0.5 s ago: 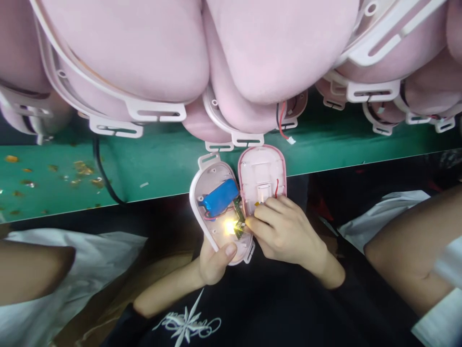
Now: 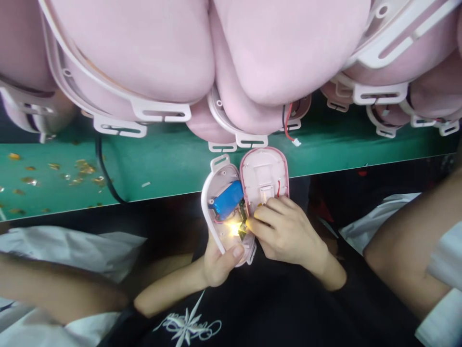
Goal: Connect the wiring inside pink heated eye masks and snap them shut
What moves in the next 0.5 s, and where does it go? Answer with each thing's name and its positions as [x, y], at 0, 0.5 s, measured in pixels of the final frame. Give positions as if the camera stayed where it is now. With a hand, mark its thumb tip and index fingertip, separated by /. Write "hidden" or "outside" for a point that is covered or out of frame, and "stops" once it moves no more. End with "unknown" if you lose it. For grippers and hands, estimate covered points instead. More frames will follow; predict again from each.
right hand: [256, 223]/[253, 228] [257, 223]/[262, 216]

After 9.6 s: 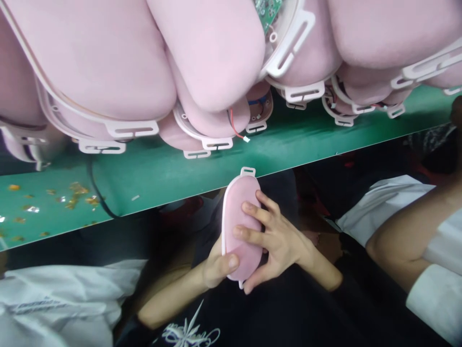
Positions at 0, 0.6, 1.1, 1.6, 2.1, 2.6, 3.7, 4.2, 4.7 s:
pink heated eye mask: [242, 229] [236, 250] [230, 227] [240, 220] [242, 220] [242, 222] [226, 259] [225, 246] [255, 173]
left hand: [237, 256]/[260, 216] [218, 248]/[262, 225] [239, 273]/[231, 196] [248, 259]/[249, 191] [244, 263]/[246, 192] [242, 260]/[245, 189] unknown
right hand: [238, 290]/[229, 229] [267, 263]/[265, 210] [256, 265]/[247, 214] [267, 226]/[256, 196] [273, 222]/[261, 197] [271, 223]/[258, 199] [242, 273]/[217, 246] [249, 254]/[233, 238] [282, 188]/[289, 175]

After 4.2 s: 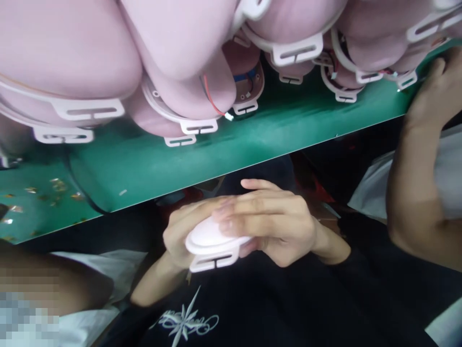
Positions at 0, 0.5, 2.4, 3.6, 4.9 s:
pink heated eye mask: [217, 239] [244, 160] [212, 213] [250, 162] [257, 203]
right hand: [240, 247]/[220, 231] [277, 175]/[281, 158] [242, 238]/[248, 185] [274, 175]/[279, 156] outside

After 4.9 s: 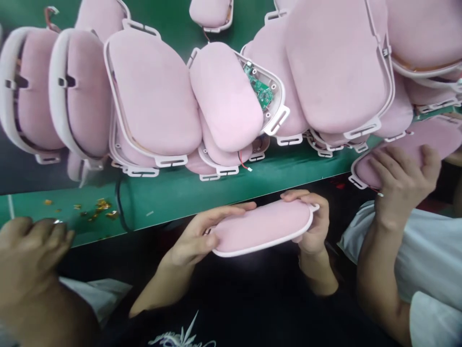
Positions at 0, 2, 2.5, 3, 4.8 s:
pink heated eye mask: [261, 227] hidden [249, 258] [224, 222] [220, 221]

